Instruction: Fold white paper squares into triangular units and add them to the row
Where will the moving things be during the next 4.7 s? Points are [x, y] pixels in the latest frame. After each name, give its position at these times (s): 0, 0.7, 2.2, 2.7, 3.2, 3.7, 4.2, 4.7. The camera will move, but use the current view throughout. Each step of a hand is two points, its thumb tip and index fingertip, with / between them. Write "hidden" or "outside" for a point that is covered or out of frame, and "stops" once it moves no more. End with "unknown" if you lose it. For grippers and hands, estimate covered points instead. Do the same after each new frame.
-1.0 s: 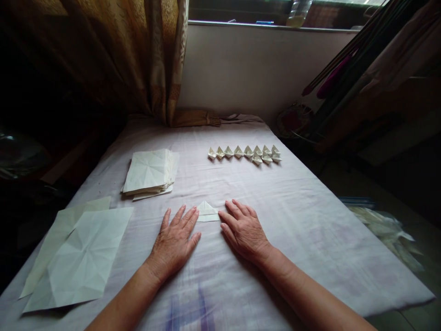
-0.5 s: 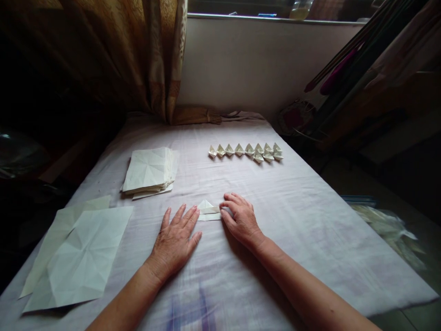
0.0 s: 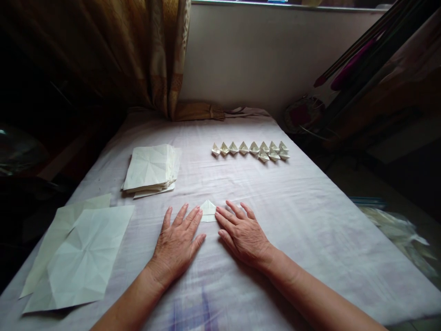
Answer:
small folded white paper triangle: [208, 211] [214, 213] [216, 214] [218, 221] stops
left hand: [203, 232]/[204, 213] [208, 211]/[207, 209] [205, 217]/[208, 219] [207, 228]/[209, 229] [205, 227]/[207, 229] [206, 221]/[205, 227] stops
right hand: [218, 231]/[213, 216] [236, 227]/[228, 218] [227, 213]/[225, 218] [232, 227]/[226, 227] [233, 220]/[232, 224] stops

